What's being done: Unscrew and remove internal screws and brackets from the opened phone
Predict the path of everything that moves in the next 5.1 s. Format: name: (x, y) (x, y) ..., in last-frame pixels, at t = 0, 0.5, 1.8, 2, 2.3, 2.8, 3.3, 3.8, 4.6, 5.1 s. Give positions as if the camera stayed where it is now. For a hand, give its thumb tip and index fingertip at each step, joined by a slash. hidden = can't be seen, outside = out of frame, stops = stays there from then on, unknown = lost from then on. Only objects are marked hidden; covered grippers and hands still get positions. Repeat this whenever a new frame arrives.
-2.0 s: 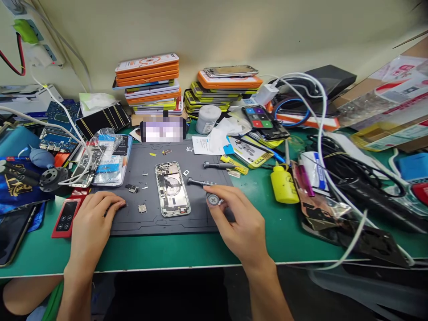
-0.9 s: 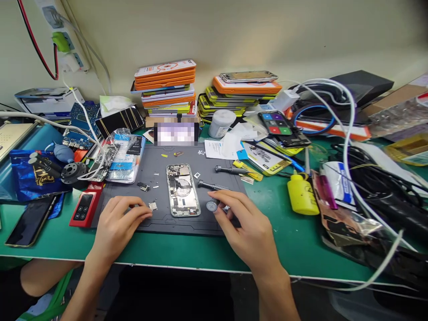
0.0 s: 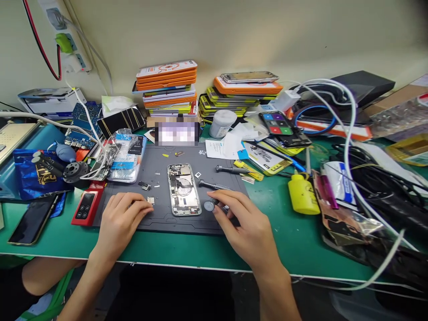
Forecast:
gray precision screwdriver with round cap: (215, 206) (214, 206) (253, 200) (247, 214) (202, 219) (206, 239) (238, 215) (254, 205) (259, 208) (260, 212)
slim dark precision screwdriver: (213, 186) (213, 186) (213, 186) (213, 186) (213, 186) (213, 186) (217, 187) (238, 190) (249, 180) (249, 180)
left hand: (148, 206)/(148, 207) (144, 207)/(155, 206) (130, 200)/(130, 197) (150, 210)/(151, 207) (171, 215)/(175, 214) (177, 224)/(180, 223) (174, 222)/(180, 220) (176, 223)/(180, 217) (174, 231)/(181, 220) (177, 233)/(183, 220)
right hand: (214, 205)/(208, 196) (215, 204)/(207, 196) (251, 204)/(247, 186) (233, 208)/(225, 196) (199, 212)/(194, 207) (207, 225)/(193, 223) (232, 200)/(222, 188) (252, 201)/(241, 190) (246, 203)/(247, 186) (248, 203)/(242, 192)

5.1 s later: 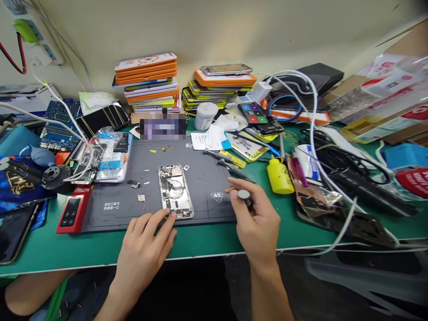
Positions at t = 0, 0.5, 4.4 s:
gray precision screwdriver with round cap: (245, 198) (255, 207) (247, 194)
right hand: (234, 191)/(228, 181) (226, 197)/(237, 174) (254, 190)/(245, 178)

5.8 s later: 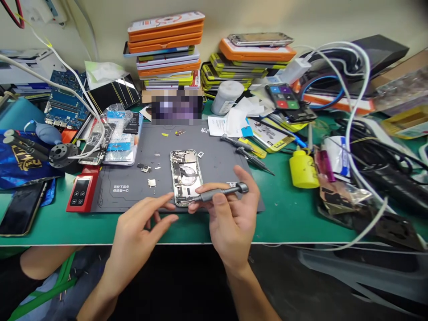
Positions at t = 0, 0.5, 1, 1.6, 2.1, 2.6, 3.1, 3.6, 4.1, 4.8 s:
gray precision screwdriver with round cap: (219, 193) (209, 194) (206, 196) (241, 183) (213, 185) (219, 204) (195, 206) (193, 208) (192, 210) (190, 211)
left hand: (171, 215)/(174, 197) (176, 211)/(184, 206) (175, 212)/(183, 208) (172, 204)/(180, 196) (173, 208)/(182, 199) (178, 210)/(181, 211) (176, 206)/(181, 201) (175, 206)/(180, 202) stops
right hand: (215, 194)/(231, 171) (211, 196)/(221, 170) (207, 199)/(218, 175) (219, 188)/(263, 165) (201, 191)/(221, 171) (211, 207)/(241, 186) (197, 197)/(185, 193) (197, 199)/(185, 197) stops

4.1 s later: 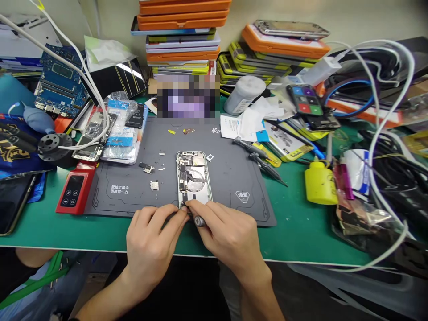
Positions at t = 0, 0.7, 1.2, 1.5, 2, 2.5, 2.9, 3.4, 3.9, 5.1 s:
gray precision screwdriver with round cap: (197, 218) (195, 219) (195, 222) (195, 220) (278, 201) (262, 194) (219, 207) (215, 207) stops
left hand: (180, 214)/(185, 211) (180, 215)/(184, 212) (181, 215)/(185, 212) (181, 214)/(185, 213) (160, 216)/(164, 235) (147, 209)/(151, 222) (167, 216)/(177, 221) (171, 218)/(183, 219) (173, 220)/(183, 220) (180, 228)/(187, 222)
right hand: (202, 208)/(189, 205) (204, 208)/(187, 204) (205, 209)/(187, 205) (206, 208)/(187, 205) (261, 201)/(308, 167) (239, 197)/(274, 173) (221, 207)/(253, 179) (217, 207)/(238, 183) (217, 207)/(236, 183) (222, 205)/(233, 180)

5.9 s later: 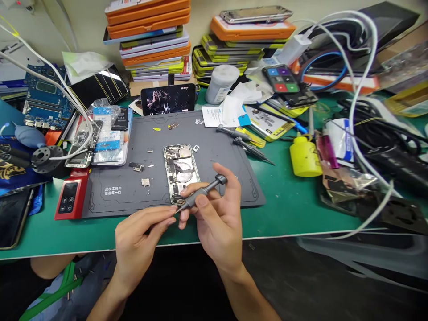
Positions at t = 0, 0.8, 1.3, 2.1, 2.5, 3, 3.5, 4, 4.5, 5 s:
gray precision screwdriver with round cap: (201, 193) (195, 196) (195, 197) (195, 194) (206, 191) (226, 195) (222, 195) (215, 201) (216, 198) (221, 197)
left hand: (168, 217)/(176, 214) (162, 215)/(167, 214) (161, 214)/(166, 214) (171, 218)/(169, 202) (171, 218)/(164, 192) (173, 211)/(173, 191) (174, 210)/(177, 193) (176, 216)/(182, 205) stops
right hand: (201, 193)/(213, 169) (192, 199)/(209, 186) (191, 201)/(208, 187) (196, 195)/(207, 176) (210, 191)/(219, 170) (213, 201)/(272, 174) (202, 200)/(242, 180) (201, 210)/(238, 185) (204, 205)/(243, 181) (204, 203)/(245, 178)

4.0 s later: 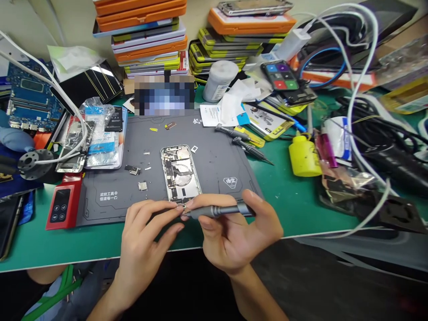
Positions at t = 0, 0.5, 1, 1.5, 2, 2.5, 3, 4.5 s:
gray precision screwdriver with round cap: (217, 211) (218, 207) (223, 205) (235, 203) (207, 191) (205, 192) (202, 192) (240, 184)
left hand: (175, 222)/(181, 211) (176, 222)/(179, 208) (176, 221)/(180, 209) (172, 212)/(176, 196) (170, 213)/(178, 203) (171, 213)/(177, 202) (170, 214)/(177, 204) (170, 210)/(176, 201)
right hand: (201, 218)/(243, 196) (204, 213)/(247, 191) (205, 211)/(250, 188) (207, 202)/(264, 186) (193, 195)/(216, 176) (192, 195)/(211, 175) (190, 195)/(209, 176) (225, 196)/(256, 168)

